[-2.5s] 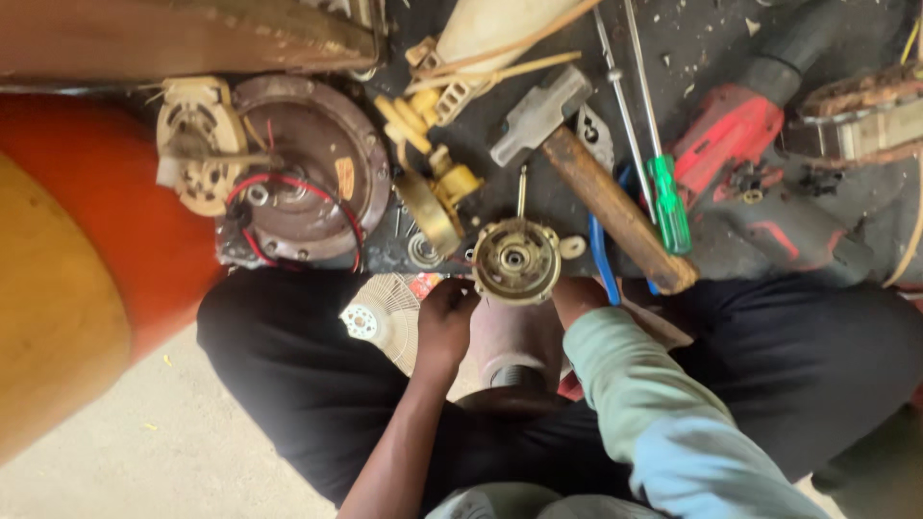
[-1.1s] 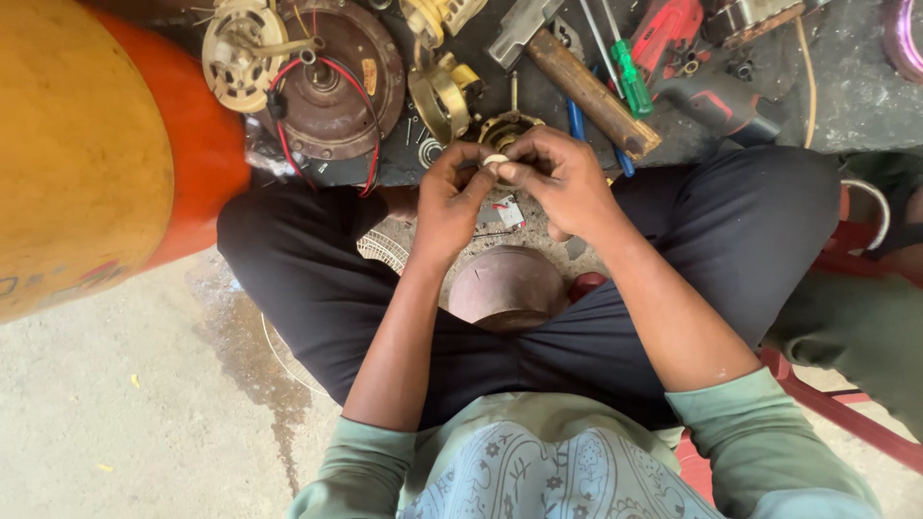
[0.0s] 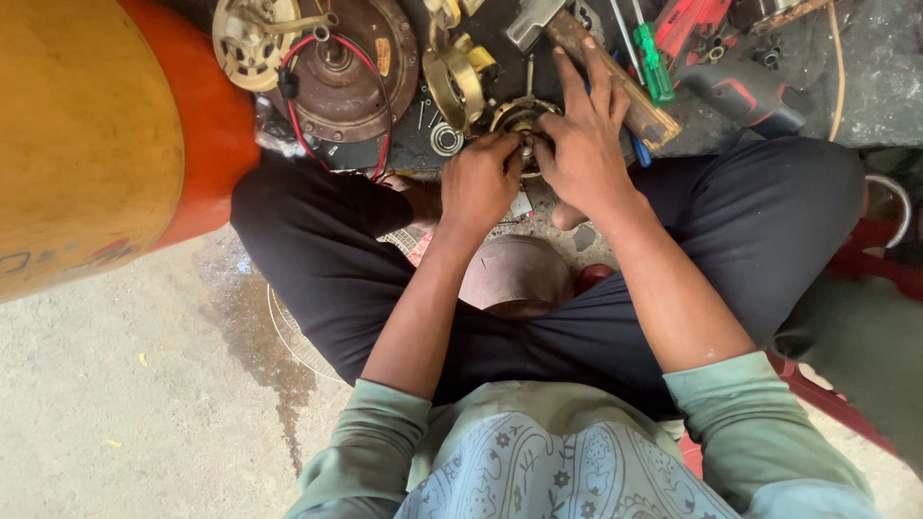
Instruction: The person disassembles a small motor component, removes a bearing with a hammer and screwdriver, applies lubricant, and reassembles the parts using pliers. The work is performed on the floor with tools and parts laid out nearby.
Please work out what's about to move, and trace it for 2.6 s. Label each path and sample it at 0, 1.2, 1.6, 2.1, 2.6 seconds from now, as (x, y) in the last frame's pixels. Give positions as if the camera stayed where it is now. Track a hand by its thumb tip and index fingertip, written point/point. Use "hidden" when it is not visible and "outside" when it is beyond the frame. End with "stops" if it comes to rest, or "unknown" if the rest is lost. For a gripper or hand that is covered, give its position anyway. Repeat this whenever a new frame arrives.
right hand: (541, 145)/(547, 135) (545, 154)/(538, 142) (541, 152)/(535, 142) (537, 155)/(536, 142) (533, 146)/(527, 135)

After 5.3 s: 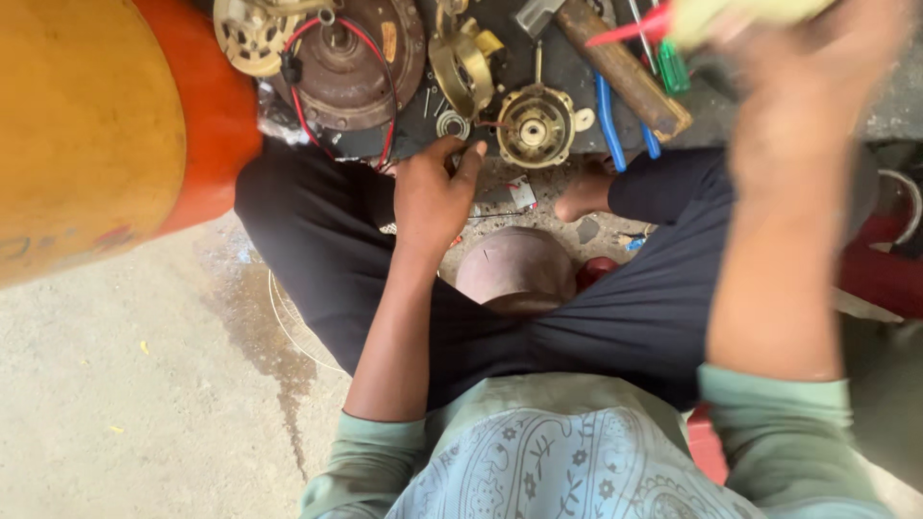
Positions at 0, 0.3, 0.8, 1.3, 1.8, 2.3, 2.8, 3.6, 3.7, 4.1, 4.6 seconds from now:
oil bottle with red nozzle: (728, 12) (612, 99) (583, 94) (584, 97) (599, 96) (595, 90) (592, 93) (589, 96) (589, 96) (605, 100) (610, 93)
left hand: (483, 148)/(470, 153) (519, 153)/(498, 169) (520, 146)/(508, 152) stops
right hand: (709, 50)/outside (591, 122)/(641, 58) (570, 116)/(599, 53) (568, 119)/(597, 54) (582, 117)/(614, 57) (576, 109)/(610, 58) (575, 113)/(607, 62) (572, 117)/(602, 69) (573, 117)/(602, 69) (586, 117)/(619, 68) (590, 112)/(626, 65)

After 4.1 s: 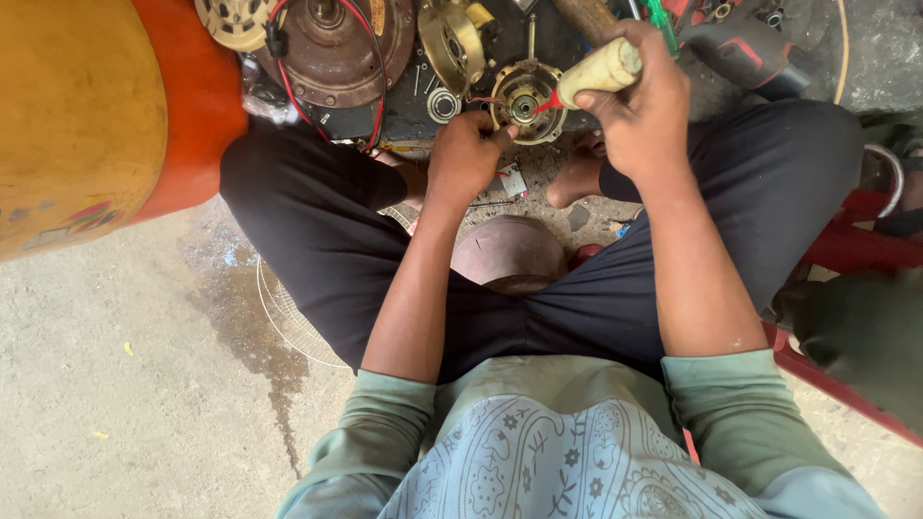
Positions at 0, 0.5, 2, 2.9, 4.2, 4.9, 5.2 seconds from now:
thin dark metal retaining washer: hidden hidden (498, 127) (524, 108) stops
left hand: (514, 129)/(499, 133) (515, 129)/(498, 135) (491, 114)/(501, 118) (463, 84)/(472, 118) (497, 128)/(490, 128) stops
right hand: (577, 93)/(610, 40) (582, 87)/(618, 36) (558, 95)/(576, 44) (532, 126)/(535, 101) (526, 131)/(536, 105) (525, 130)/(531, 97) (527, 129)/(533, 94)

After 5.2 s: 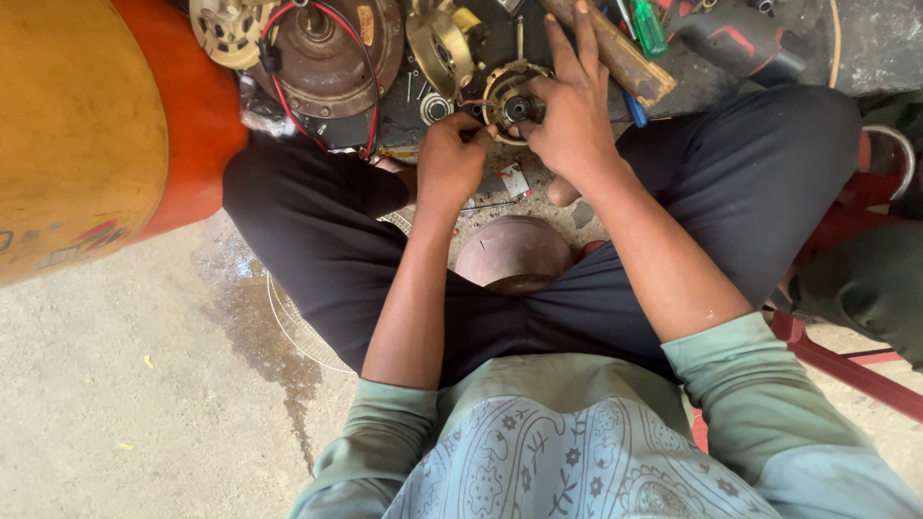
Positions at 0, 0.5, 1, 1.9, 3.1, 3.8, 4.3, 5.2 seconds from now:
steel ball bearing: (437, 108) (437, 108) (437, 108) (437, 108) (437, 111) (468, 118) (506, 116) (517, 105)
left hand: (493, 129)/(484, 131) (495, 130)/(485, 130) (495, 132)/(485, 132) (492, 126)/(480, 129) (423, 134)/(426, 102) (452, 122)/(449, 118) (473, 121)/(481, 109) (498, 135)/(486, 131)
right hand: (522, 129)/(527, 94) (517, 129)/(528, 95) (519, 129)/(527, 93) (571, 71)/(578, 58) (604, 48)/(613, 36) (536, 118)/(543, 76) (505, 145)/(508, 94) (527, 129)/(517, 89)

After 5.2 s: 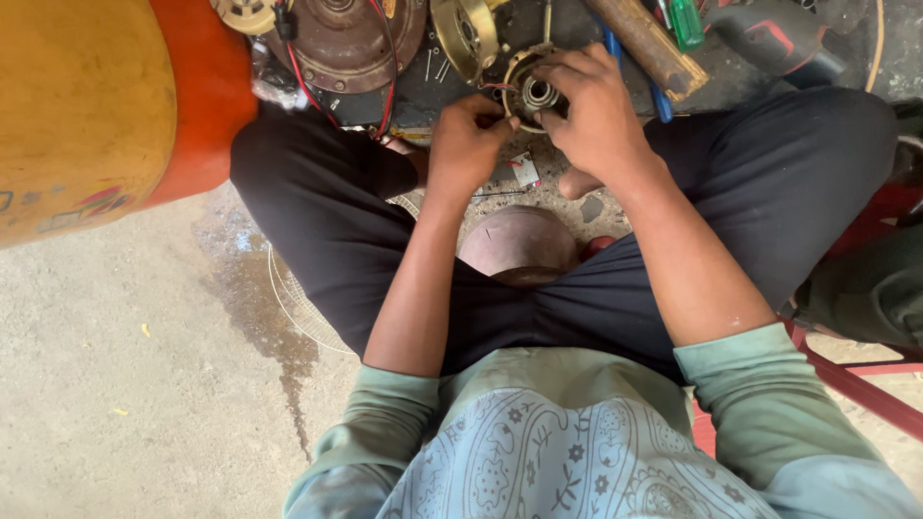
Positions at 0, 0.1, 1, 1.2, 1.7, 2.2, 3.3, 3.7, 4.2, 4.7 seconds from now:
left hand: (516, 121)/(504, 117) (518, 124)/(505, 119) (518, 126)/(504, 123) (520, 125)/(505, 121) (523, 123)/(524, 107) (517, 124)/(517, 98) (520, 127)/(514, 92) (512, 112)/(504, 91) (525, 98)/(532, 89) (532, 92)/(532, 93)
right hand: (546, 117)/(539, 75) (547, 117)/(540, 77) (548, 116)/(539, 78) (548, 113)/(540, 78) (553, 108)/(540, 85) (550, 113)/(536, 86) (552, 114)/(535, 88) (579, 105)/(561, 74) (573, 117)/(565, 74) (563, 118)/(562, 77)

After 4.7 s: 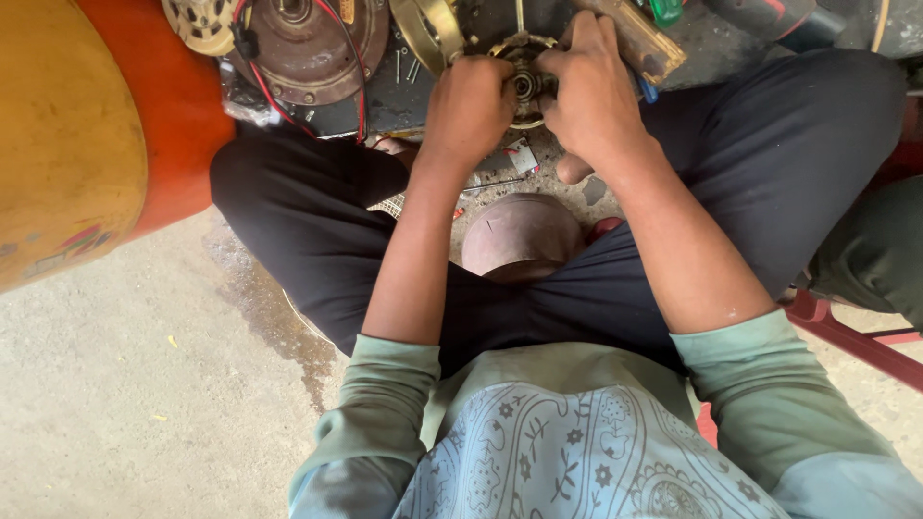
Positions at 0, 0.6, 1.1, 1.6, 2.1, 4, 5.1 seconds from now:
blue-handled pliers: (645, 87) (645, 87) (645, 87) (645, 87) (645, 87) hidden (641, 32)
left hand: (510, 82)/(510, 83) (518, 84)/(512, 77) (515, 103)/(514, 70) (517, 106)/(514, 71) (516, 105)/(521, 70) (524, 99)/(509, 72) (523, 101)/(508, 76)
right hand: (546, 105)/(541, 62) (545, 96)/(539, 69) (545, 92)/(542, 69) (546, 89)/(539, 75) (550, 97)/(542, 83) unknown

